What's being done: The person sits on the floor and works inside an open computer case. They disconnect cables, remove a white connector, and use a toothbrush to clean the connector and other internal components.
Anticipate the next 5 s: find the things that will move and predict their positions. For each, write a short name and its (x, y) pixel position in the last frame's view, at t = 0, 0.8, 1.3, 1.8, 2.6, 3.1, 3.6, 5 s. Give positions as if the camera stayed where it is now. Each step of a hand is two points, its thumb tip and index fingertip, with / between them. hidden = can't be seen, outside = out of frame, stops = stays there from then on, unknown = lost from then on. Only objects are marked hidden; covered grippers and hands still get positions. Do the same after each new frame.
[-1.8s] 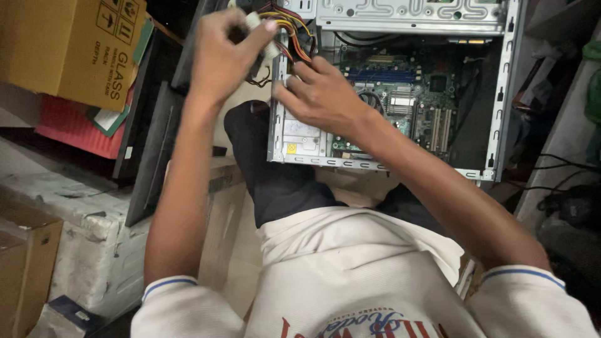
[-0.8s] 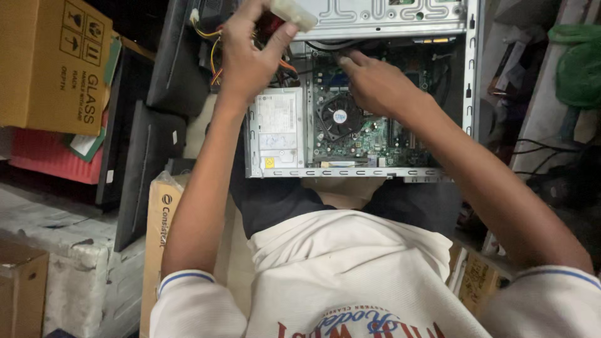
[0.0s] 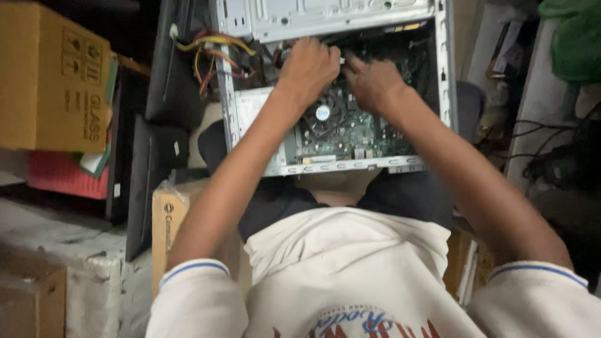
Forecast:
white power connector with wires: (340, 60) (310, 69) hidden hidden hidden hidden hidden hidden
left hand: (328, 61)/(328, 55) (296, 84)/(304, 63) (340, 82)/(343, 66) (319, 44)/(323, 32) (311, 60)/(320, 35) (338, 36)/(338, 32) (325, 43)/(327, 42) (327, 74)/(333, 55)
right hand: (359, 87)/(344, 67) (361, 74)/(340, 52) (354, 54)/(346, 45) (354, 39)/(335, 30) (357, 45)/(341, 34) (361, 53)/(361, 53) (427, 47)/(422, 40) (429, 46)/(429, 37)

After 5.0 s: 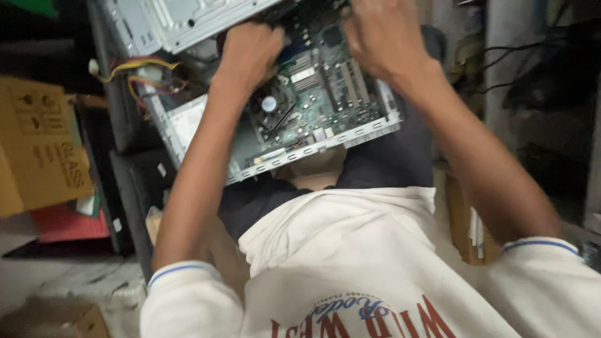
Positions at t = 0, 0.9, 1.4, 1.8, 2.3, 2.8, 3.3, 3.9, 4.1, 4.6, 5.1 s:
white power connector with wires: hidden (184, 131) (230, 137) (257, 107) (256, 98) (259, 109) (262, 111) (249, 157) (239, 154) (230, 152) (219, 148)
white toothbrush: hidden hidden (404, 14) (292, 151) (305, 133) (296, 136) (299, 138) (303, 125) (289, 154) (298, 154) (270, 157)
left hand: (270, 65)/(269, 43) (189, 134)/(186, 125) (220, 140)/(231, 130) (238, 102)/(252, 100) (247, 106)/(259, 95) (262, 119)/(245, 116) (263, 121)/(247, 120) (244, 153)/(231, 152) (240, 152)/(229, 146) (225, 156)/(220, 144) (217, 153)/(211, 140)
right hand: (353, 13)/(351, 2) (364, 87)/(365, 78) (357, 107)/(355, 97) (298, 155)/(297, 149) (308, 139)/(307, 130) (303, 136)/(298, 133) (309, 136)/(308, 133) (303, 128)/(302, 123) (294, 154)/(291, 150) (300, 159)/(300, 156) (269, 160)/(271, 155)

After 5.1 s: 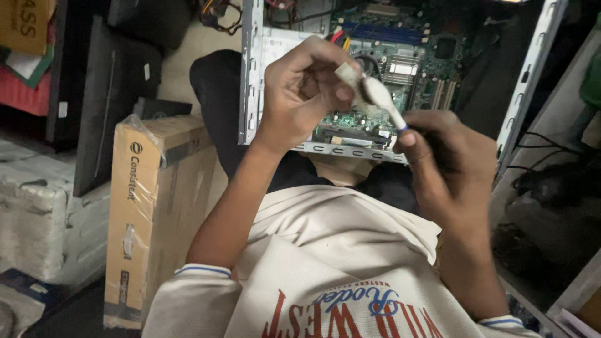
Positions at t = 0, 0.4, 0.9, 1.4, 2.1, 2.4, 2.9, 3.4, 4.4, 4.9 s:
white power connector with wires: (355, 84) (351, 82) (340, 80) (339, 92) (332, 90) (333, 88) (337, 85) stops
white toothbrush: (402, 128) (403, 139) (388, 137) (403, 150) (398, 137) (407, 124) (384, 163) (382, 154) (380, 159) (391, 162)
left hand: (350, 90)/(347, 70) (346, 91)/(344, 71) (333, 94)/(339, 67) (329, 96)/(338, 68) (321, 92)/(333, 74) (324, 90)/(332, 79) (327, 88)/(331, 72) stops
right hand: (402, 130)/(401, 125) (408, 138)/(407, 130) (394, 134)/(392, 128) (410, 150)/(404, 141) (411, 135)/(396, 128) (412, 122)/(404, 117) (387, 163)/(385, 160) (382, 155)/(383, 154) (379, 160)/(381, 158) (392, 160)/(394, 154)

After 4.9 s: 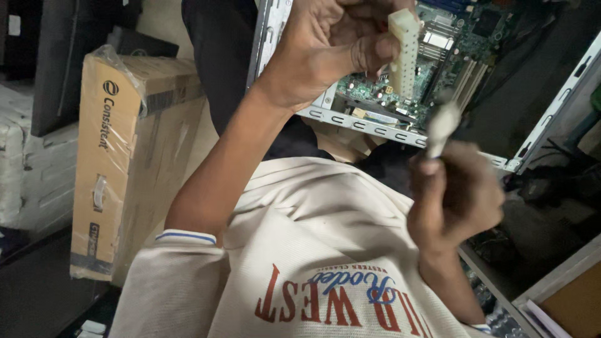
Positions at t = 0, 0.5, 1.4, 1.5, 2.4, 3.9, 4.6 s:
white power connector with wires: (404, 54) (403, 55) (402, 52) (403, 54) (403, 60) (409, 64) (406, 66)
white toothbrush: (433, 155) (405, 153) (400, 147) (394, 180) (422, 136) (405, 143) (424, 136)
left hand: (391, 55)/(400, 26) (391, 58)/(396, 34) (392, 59)/(401, 31) (391, 57)/(399, 28) (393, 64)/(403, 38) (403, 71)/(404, 53) (398, 73)/(407, 48)
right hand: (436, 154)/(437, 146) (405, 149)/(412, 146) (406, 151)/(391, 152) (402, 175)/(384, 178) (429, 137)/(420, 136) (408, 141)/(409, 139) (431, 140)/(423, 138)

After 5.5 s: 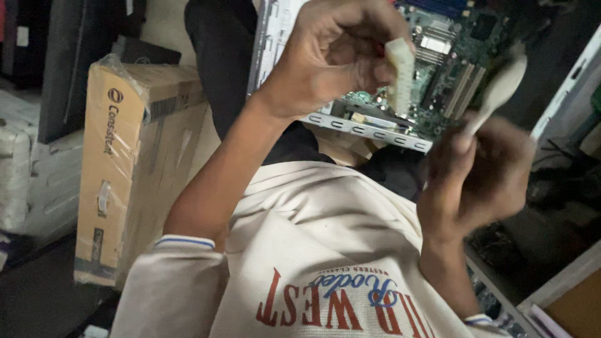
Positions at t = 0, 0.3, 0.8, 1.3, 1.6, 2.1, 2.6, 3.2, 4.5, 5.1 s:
white toothbrush: (468, 131) (397, 150) (398, 144) (439, 136) (420, 132) (416, 128) (388, 148) (393, 139) (438, 139) (471, 116)
left hand: (393, 77)/(402, 48) (393, 78)/(395, 55) (393, 81)/(401, 56) (393, 78)/(396, 54) (395, 78)/(396, 57) (393, 77)/(402, 50) (392, 81)/(402, 52) (394, 82)/(402, 60) (385, 81)/(399, 51) (382, 69)/(390, 55)
right hand: (461, 128)/(464, 118) (397, 150)/(406, 143) (399, 144)/(402, 139) (439, 147)/(427, 145) (428, 135)/(420, 132) (419, 128)/(419, 127) (396, 147)/(399, 142) (395, 140)/(393, 134) (439, 141)/(431, 139) (475, 114)/(465, 118)

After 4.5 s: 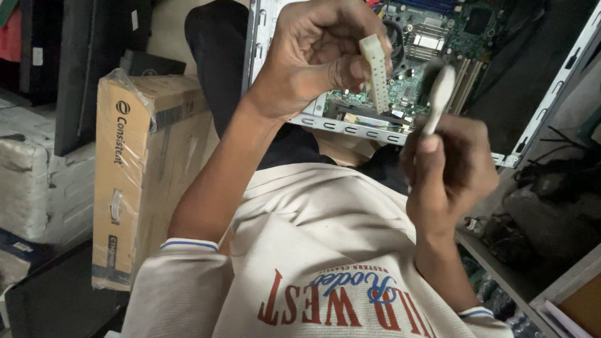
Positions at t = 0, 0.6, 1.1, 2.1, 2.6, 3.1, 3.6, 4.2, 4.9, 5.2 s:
white toothbrush: (427, 133) (458, 109) (431, 132) (455, 125) (456, 110) (502, 97) (453, 110) (535, 62) (493, 76) (514, 72)
left hand: (363, 78)/(376, 48) (361, 67)/(369, 52) (361, 58)/(374, 44) (366, 65)/(372, 52) (369, 66)/(373, 54) (366, 63)/(372, 55) (361, 63)/(372, 59) (366, 63)/(373, 54) (364, 71)/(372, 51) (364, 79)/(368, 63)
right hand: (428, 136)/(421, 134) (461, 107)/(453, 111) (427, 122)/(432, 132) (439, 114)/(437, 119) (453, 118)/(456, 112) (477, 112)/(473, 103) (452, 105)/(449, 99) (531, 99)/(523, 79) (499, 99)/(501, 88) (493, 112)/(495, 101)

